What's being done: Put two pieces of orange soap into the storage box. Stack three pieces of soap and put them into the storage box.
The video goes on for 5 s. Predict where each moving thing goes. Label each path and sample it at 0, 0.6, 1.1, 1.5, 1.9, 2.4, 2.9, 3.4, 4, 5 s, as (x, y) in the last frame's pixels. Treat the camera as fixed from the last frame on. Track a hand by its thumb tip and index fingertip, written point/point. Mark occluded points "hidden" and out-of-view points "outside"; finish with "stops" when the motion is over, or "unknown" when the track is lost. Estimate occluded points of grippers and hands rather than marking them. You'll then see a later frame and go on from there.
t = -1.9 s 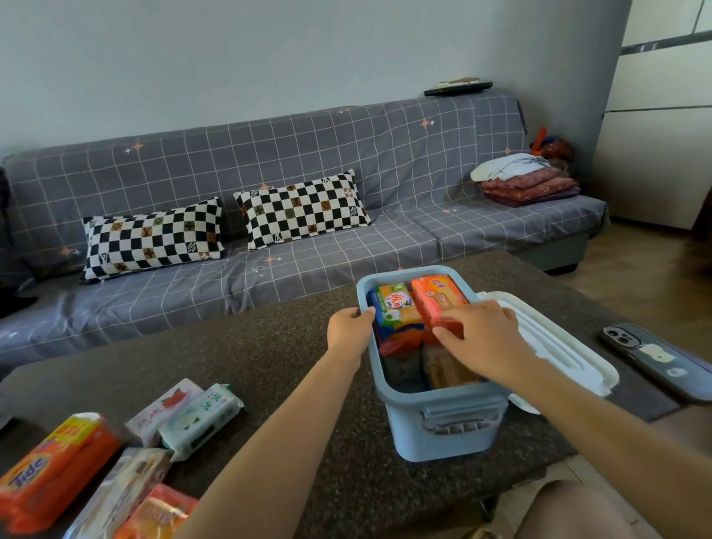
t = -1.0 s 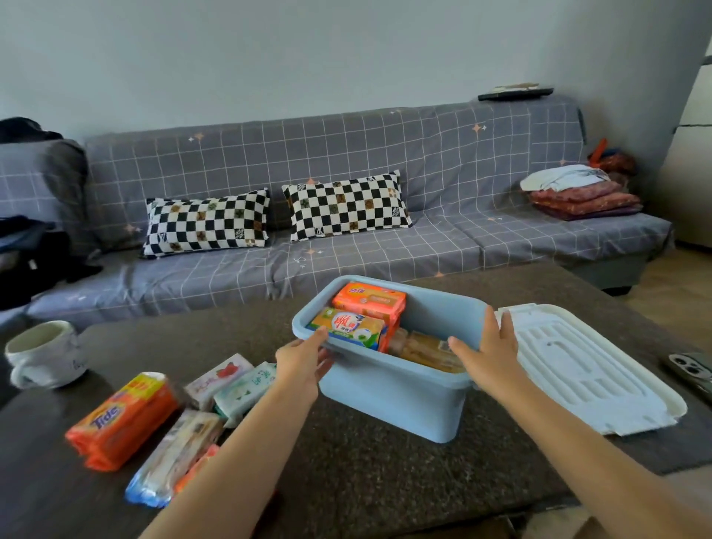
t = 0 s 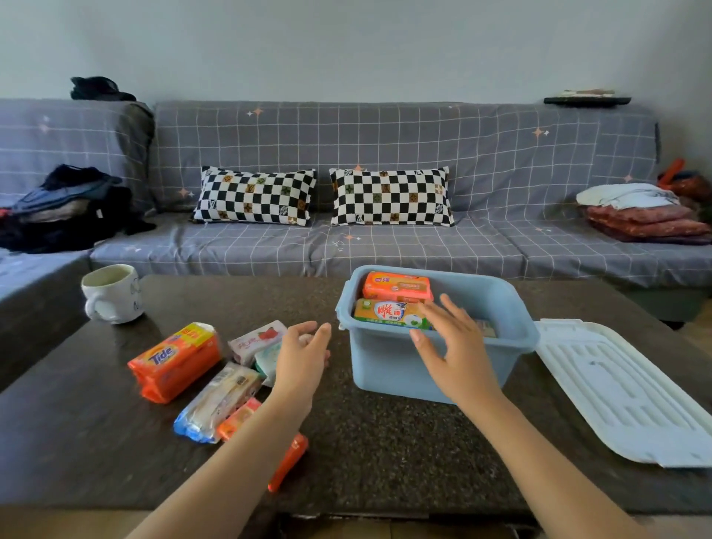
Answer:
orange Tide soap pack: (176, 360) (176, 360) (180, 352) (196, 340) (321, 329) (466, 283) (474, 321) (460, 341) (456, 352) hidden
left hand: (323, 321)/(314, 320) (195, 363)/(176, 357) (183, 357)/(166, 345) (192, 345)/(178, 329) (312, 326)/(303, 304) (460, 262)/(453, 253) (465, 312)/(468, 303) (467, 320)/(464, 325) (455, 320)/(457, 327) (316, 362)/(336, 355)
right hand: (411, 328)/(414, 301) (247, 374)/(249, 349) (228, 366)/(230, 349) (224, 343)/(243, 301) (343, 321)/(337, 281) (480, 268)/(475, 254) (485, 316)/(474, 304) (474, 331)/(464, 329) (474, 331)/(472, 333) (355, 360)/(348, 358)

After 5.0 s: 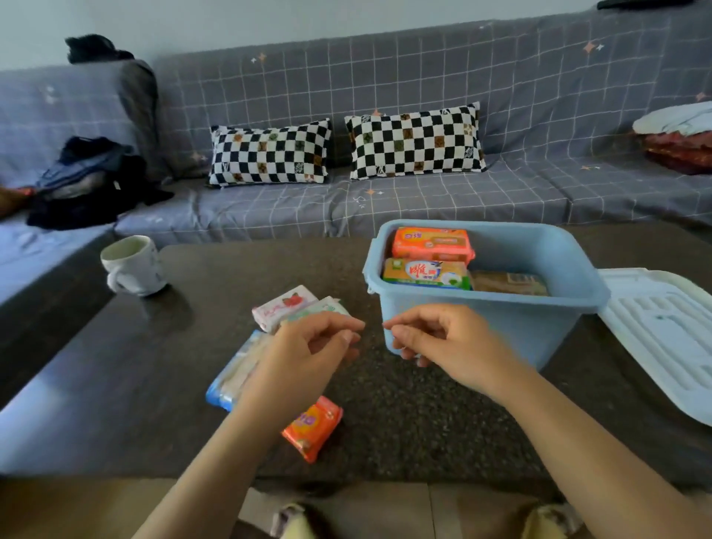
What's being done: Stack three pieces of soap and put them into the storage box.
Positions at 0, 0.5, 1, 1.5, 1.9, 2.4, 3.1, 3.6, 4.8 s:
small orange soap bar: (311, 427) (301, 410) (313, 409) (266, 367) (243, 359) (240, 356) (280, 295) (455, 210) (508, 244)
beige soap in clear and blue wrapper: (237, 372) (237, 372) (237, 372) (237, 372) (237, 372) (251, 373) (278, 336) (458, 245) (518, 278)
left hand: (346, 333)/(368, 326) (273, 393)/(277, 375) (273, 392)/(281, 397) (237, 378)/(219, 376) (233, 371)/(206, 388) (218, 376)/(198, 381) (235, 309)/(236, 294) (413, 207)/(413, 205) (490, 251)/(489, 253)
right hand: (391, 329)/(383, 328) (319, 403)/(326, 387) (324, 399)/(352, 375) (278, 352)/(293, 322) (242, 329)/(239, 308) (239, 326)/(257, 313) (295, 275)/(307, 283) (480, 192)/(490, 203) (532, 236)/(527, 223)

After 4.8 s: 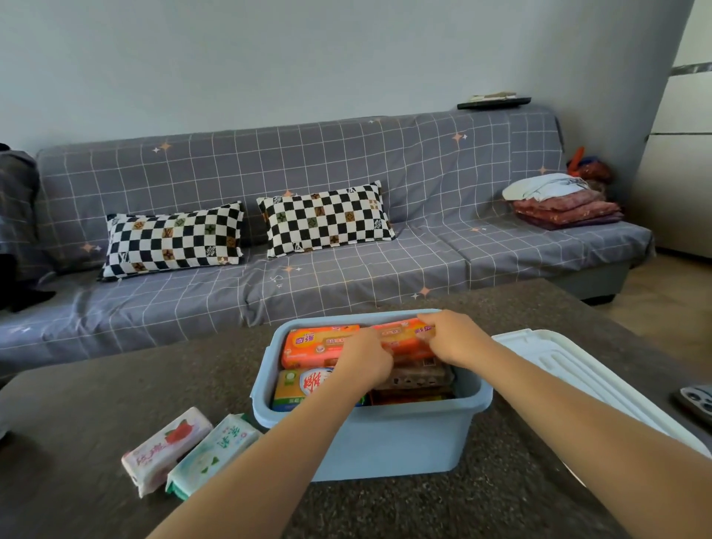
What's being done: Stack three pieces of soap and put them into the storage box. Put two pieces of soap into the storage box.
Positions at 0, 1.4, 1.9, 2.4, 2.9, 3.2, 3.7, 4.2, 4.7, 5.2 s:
green and white soap bar: (214, 457) (214, 457) (214, 457) (214, 457) (210, 456) (200, 459) (157, 434) (154, 453) (241, 362) (422, 343)
pink and white soap bar: (167, 448) (167, 448) (167, 448) (167, 448) (167, 448) (167, 448) (167, 448) (163, 485) (241, 406) (429, 382)
left hand: (384, 348)/(385, 348) (391, 344)/(388, 331) (325, 330)/(333, 315) (179, 456)/(192, 435) (180, 486)/(174, 465) (163, 493)/(162, 464) (126, 451)/(119, 443) (109, 477)/(126, 456) (184, 356)/(207, 347) (396, 354)/(400, 359)
right hand: (419, 328)/(415, 312) (428, 347)/(426, 323) (385, 328)/(377, 311) (202, 457)/(202, 434) (221, 447)/(246, 409) (210, 457)/(234, 418) (182, 414)/(194, 395) (182, 431)/(185, 438) (275, 359)/(274, 377) (448, 338)/(448, 344)

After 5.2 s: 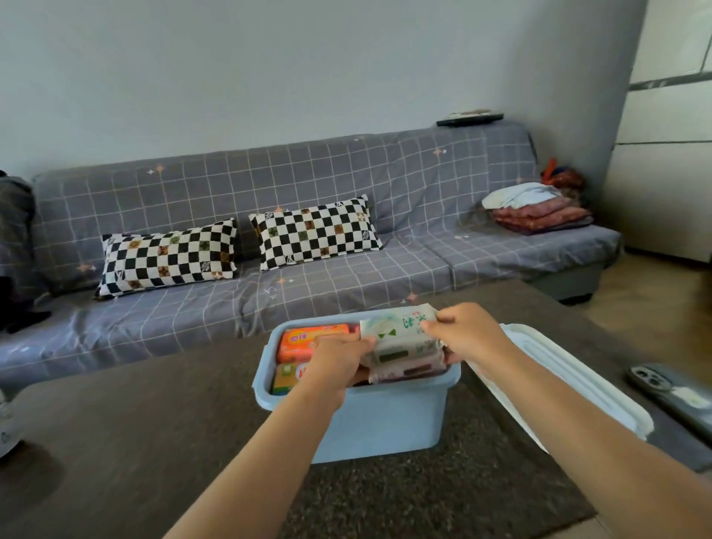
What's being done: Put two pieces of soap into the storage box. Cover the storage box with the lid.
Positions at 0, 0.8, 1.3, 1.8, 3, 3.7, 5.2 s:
white box lid with handle: (573, 380) (573, 380) (573, 380) (573, 380) (561, 382) (566, 318) (347, 327)
green and white soap bar: (399, 331) (396, 363) (393, 367) (397, 367) (398, 369) (398, 369) hidden
left hand: (377, 341)/(381, 346) (379, 361)/(369, 372) (373, 344)/(368, 358) (376, 343)/(373, 373) (538, 429)/(535, 416) (567, 315)/(546, 285) (282, 299)/(241, 288)
right hand: (420, 325)/(421, 332) (406, 355)/(427, 352) (409, 347)/(407, 340) (406, 351)/(404, 357) (567, 450)/(564, 447) (603, 334)/(601, 331) (426, 276)/(429, 257)

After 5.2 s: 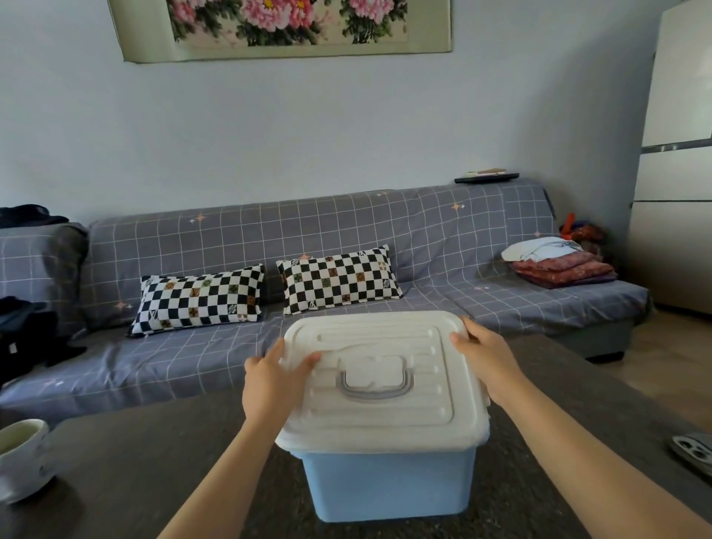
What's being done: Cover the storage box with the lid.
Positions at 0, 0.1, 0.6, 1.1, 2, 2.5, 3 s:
white box lid with handle: (380, 380) (383, 385) (388, 403) (387, 409) stops
left hand: (317, 349)/(278, 336) (317, 354)/(284, 344) (303, 380)/(302, 379) (305, 385)/(302, 377) (309, 388)/(296, 411) (302, 386)/(294, 399) (298, 394)/(291, 407)
right hand: (454, 332)/(456, 313) (450, 337)/(455, 317) (446, 360)/(445, 349) (447, 370)/(448, 351) (452, 375)/(472, 388) (456, 371)/(468, 388) (452, 372)/(461, 384)

